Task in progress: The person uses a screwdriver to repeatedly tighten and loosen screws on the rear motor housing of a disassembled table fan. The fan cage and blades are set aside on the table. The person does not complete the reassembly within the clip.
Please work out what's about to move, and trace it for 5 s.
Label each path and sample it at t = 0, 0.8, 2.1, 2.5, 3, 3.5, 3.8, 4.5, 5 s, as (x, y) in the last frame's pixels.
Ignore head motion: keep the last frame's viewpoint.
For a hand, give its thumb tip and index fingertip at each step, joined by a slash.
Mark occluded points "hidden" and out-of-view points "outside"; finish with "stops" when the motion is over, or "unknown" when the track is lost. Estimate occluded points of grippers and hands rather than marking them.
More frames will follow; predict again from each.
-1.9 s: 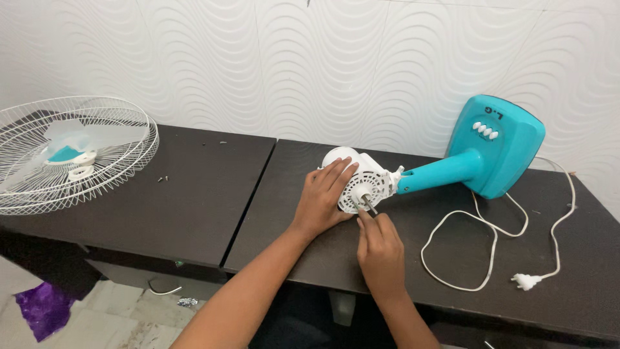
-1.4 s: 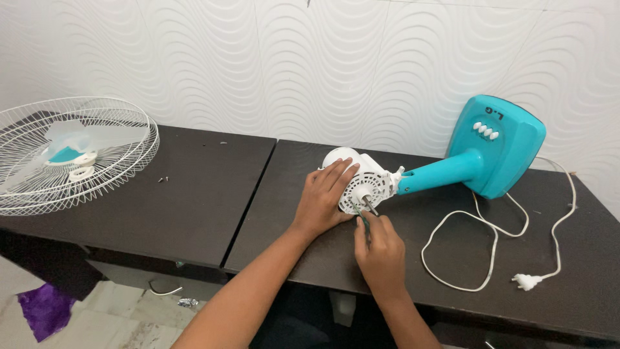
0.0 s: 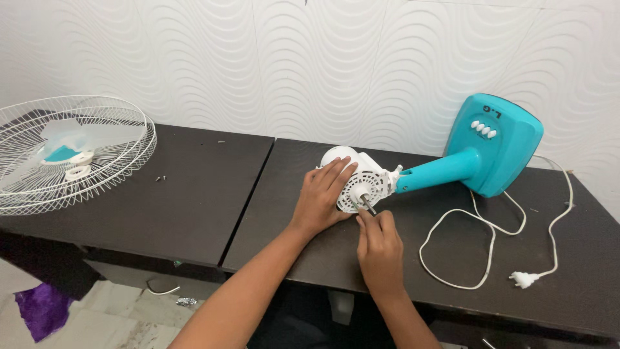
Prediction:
green-handled screwdriver: (362, 213) (362, 210) (362, 220) (382, 215) (397, 218) (389, 217) (401, 216) (365, 226) (366, 224)
left hand: (356, 214)/(356, 165) (355, 213)/(355, 164) (358, 214)/(354, 165) (366, 220)/(347, 161) (367, 225)/(359, 176) (367, 225)/(362, 180) (365, 220)/(362, 177) (356, 208)/(351, 163) (356, 210)/(352, 165)
right hand: (359, 221)/(362, 209) (366, 227)/(360, 208) (359, 223)/(361, 213) (373, 225)/(364, 203) (360, 220)/(366, 207) (359, 219)/(365, 211) (364, 219)/(372, 209) (358, 225)/(361, 217) (360, 224)/(362, 215)

